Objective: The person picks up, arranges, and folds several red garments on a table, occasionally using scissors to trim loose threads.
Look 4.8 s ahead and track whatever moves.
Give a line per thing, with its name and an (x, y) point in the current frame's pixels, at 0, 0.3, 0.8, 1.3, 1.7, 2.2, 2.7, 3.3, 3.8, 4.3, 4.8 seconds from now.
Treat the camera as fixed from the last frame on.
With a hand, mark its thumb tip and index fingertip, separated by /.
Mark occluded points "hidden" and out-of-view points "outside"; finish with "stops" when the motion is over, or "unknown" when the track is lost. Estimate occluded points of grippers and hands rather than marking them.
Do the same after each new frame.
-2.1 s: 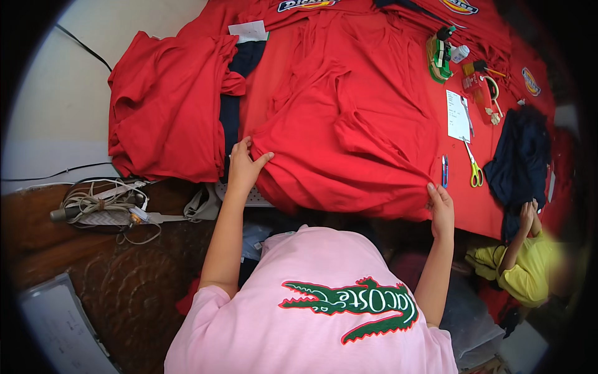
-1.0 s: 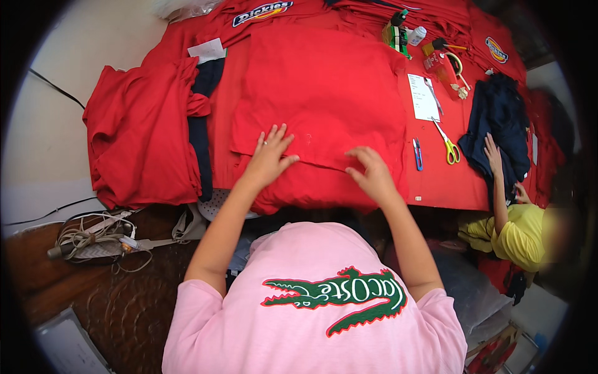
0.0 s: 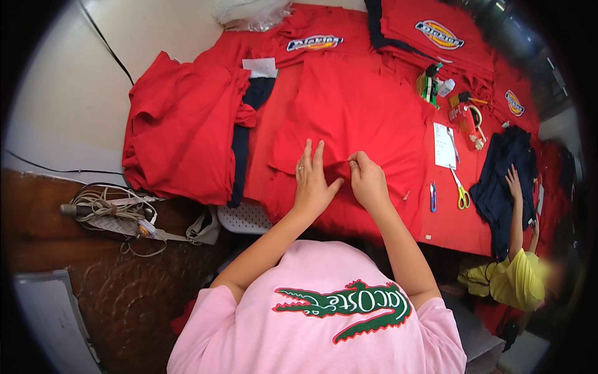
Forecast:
red Dickies tank top: (348, 131) (370, 141) (345, 153) (346, 213) (392, 229) (394, 188) (408, 227) (381, 186) (411, 113) (344, 146) (339, 157)
left hand: (331, 175)/(321, 145) (315, 145)/(319, 128) (331, 161)/(346, 125) (331, 184)/(340, 180) (336, 259)/(323, 258) (278, 257)/(258, 234) (176, 284)/(155, 271) (263, 202)/(232, 185) (290, 186)/(218, 113) (258, 212)/(261, 209) (258, 201)/(260, 197)
right hand: (351, 165)/(351, 163) (451, 147)/(456, 116) (381, 160)/(379, 148) (429, 268)/(408, 221) (492, 240)/(486, 238) (491, 253)/(491, 257) (565, 263)/(563, 259) (553, 175)/(547, 169) (569, 209)/(567, 189) (414, 241)/(412, 239) (401, 222)/(408, 224)

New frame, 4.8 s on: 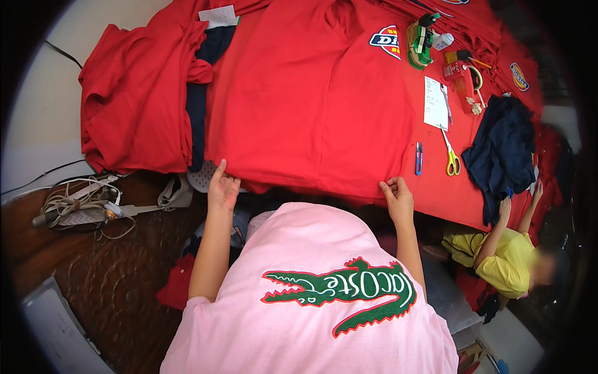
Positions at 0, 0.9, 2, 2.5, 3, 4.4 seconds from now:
red Dickies tank top: (313, 108) (321, 109) (325, 101) (328, 93) (323, 94) (336, 108)
blue thread snips: (419, 159) (419, 159) (419, 159) (419, 159) (419, 159) (398, 157)
left hand: (222, 161)/(225, 156) (215, 176)/(209, 169) (332, 77)/(331, 71) (330, 75)/(328, 71) (290, 110)/(286, 91) (329, 73)/(323, 67)
right hand: (382, 184)/(390, 187) (394, 190)/(399, 189) (340, 78)/(346, 77) (343, 77)/(346, 76) (348, 121)/(356, 98) (396, 160)/(393, 154)

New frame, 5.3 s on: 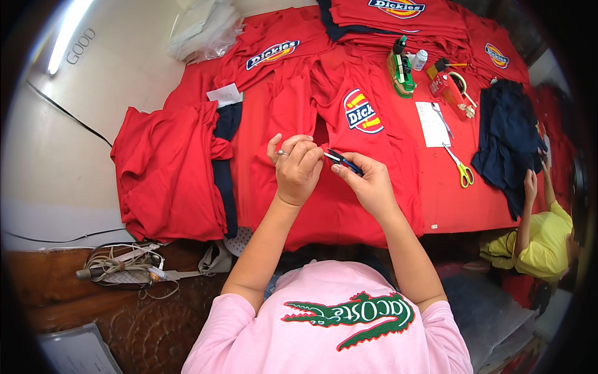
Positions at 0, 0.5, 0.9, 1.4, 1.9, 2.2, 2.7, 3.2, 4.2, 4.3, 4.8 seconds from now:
red Dickies tank top: (336, 164) (338, 170) (335, 166) (330, 174) (343, 177) (440, 148) (453, 176) (350, 181) (344, 165) stops
blue thread snips: (344, 162) (346, 162) (384, 163) (440, 184) stops
left hand: (318, 153)/(320, 156) (322, 150)/(324, 153) (314, 144)/(309, 137) (266, 236)/(259, 233) (302, 255)/(297, 254) (390, 251)/(380, 217) (206, 181)/(203, 111) (262, 257)/(270, 249) (302, 188)/(284, 169) (317, 180)/(302, 162) (346, 149)/(335, 123)
right hand: (336, 167)/(336, 161) (340, 166)/(337, 165) (377, 162)/(376, 163) (439, 187)/(447, 174) (302, 243)/(266, 240) (541, 230)/(554, 167) unknown

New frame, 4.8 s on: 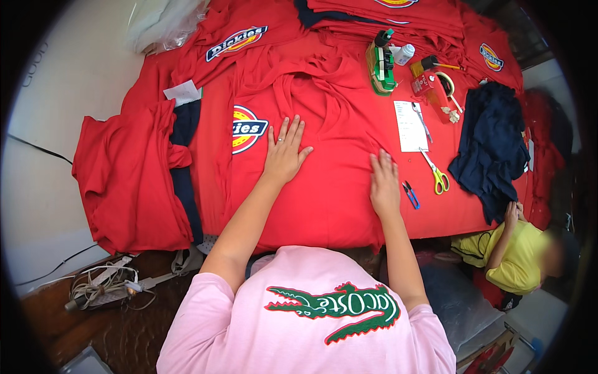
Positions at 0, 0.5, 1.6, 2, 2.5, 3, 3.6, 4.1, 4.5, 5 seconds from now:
red Dickies tank top: (313, 164) (313, 162) (314, 183) (312, 189) (313, 181) (321, 176) (308, 172) (309, 176) (323, 185) (342, 221)
blue thread snips: (411, 195) (413, 182) (339, 192) (349, 195) (389, 188) (403, 193) (332, 172) (336, 168) (358, 174) hidden
left hand: (312, 150)/(302, 122) (319, 149)/(307, 141) (313, 182)/(311, 180) (317, 185)/(317, 185) (329, 211)/(322, 206) (311, 150)/(306, 145) (304, 170)/(305, 161) (301, 169)/(303, 162) (321, 177)/(325, 170) (307, 192)/(323, 176)
right hand: (374, 174)/(380, 154) (416, 187)/(418, 186) (330, 194)/(331, 192) (341, 197)/(342, 194) (384, 188)/(390, 183) (400, 194)/(401, 186) (322, 180)/(331, 171) (327, 172)/(333, 167) (349, 179)/(356, 174) (386, 191)/(388, 181)

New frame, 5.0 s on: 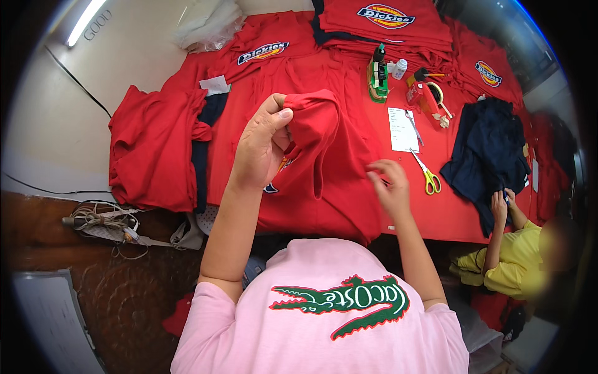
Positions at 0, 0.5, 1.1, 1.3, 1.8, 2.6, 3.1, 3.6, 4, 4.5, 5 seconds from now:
red Dickies tank top: (318, 164) (187, 234) (312, 178) (315, 185) (312, 188) (307, 195) (294, 219) (317, 289) (326, 294) (329, 284) (273, 228)
left hand: (283, 111)/(294, 103) (54, 225)/(43, 193) (299, 87)/(310, 94) (253, 158)/(261, 157) (282, 175)/(273, 163) (253, 182)/(269, 189) (240, 197)/(283, 214) (222, 273)/(257, 265) (227, 283)/(253, 282) (221, 244)/(276, 264) (134, 173)/(199, 179)
right hand: (372, 174)/(375, 165) (339, 285)/(346, 254) (381, 209)/(385, 209) (375, 224)/(380, 226) (365, 169)/(377, 172) (356, 175)/(362, 178) (371, 208)/(343, 205) (436, 290)/(416, 287) (406, 310)/(399, 298) (407, 266)/(392, 256) (437, 188)/(399, 173)

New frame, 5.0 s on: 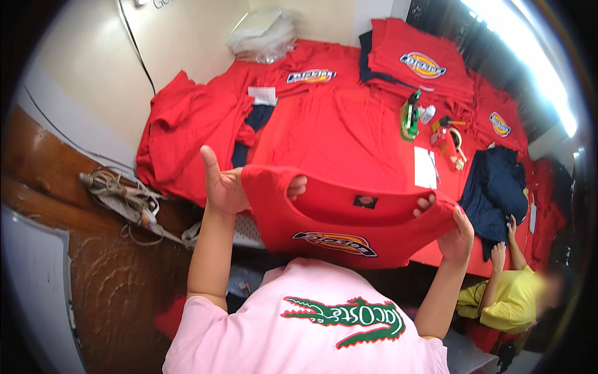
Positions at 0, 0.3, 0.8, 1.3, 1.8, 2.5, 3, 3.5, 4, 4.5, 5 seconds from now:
red Dickies tank top: (341, 224) (337, 166) (335, 146) (334, 140) (334, 146) (332, 162) (343, 148) (342, 134) (346, 126) (345, 128) (341, 134)
left hand: (197, 149)/(281, 168) (230, 70)/(302, 88) (248, 61)/(301, 77) (256, 62)/(307, 78) (353, 165)/(351, 141) (361, 185)/(356, 145) (264, 65)/(288, 70) (267, 67)/(298, 74) (344, 111)/(338, 111) (385, 176)/(371, 141) (381, 190)/(371, 139)
right hand: (461, 207)/(434, 195) (457, 130)/(427, 123) (431, 98)/(410, 101) (424, 95)/(400, 101) (366, 162)/(351, 146) (364, 176)/(354, 156) (446, 105)/(424, 105) (463, 100)/(410, 97) (408, 96)/(405, 126) (377, 155)/(345, 143) (355, 182)/(346, 154)

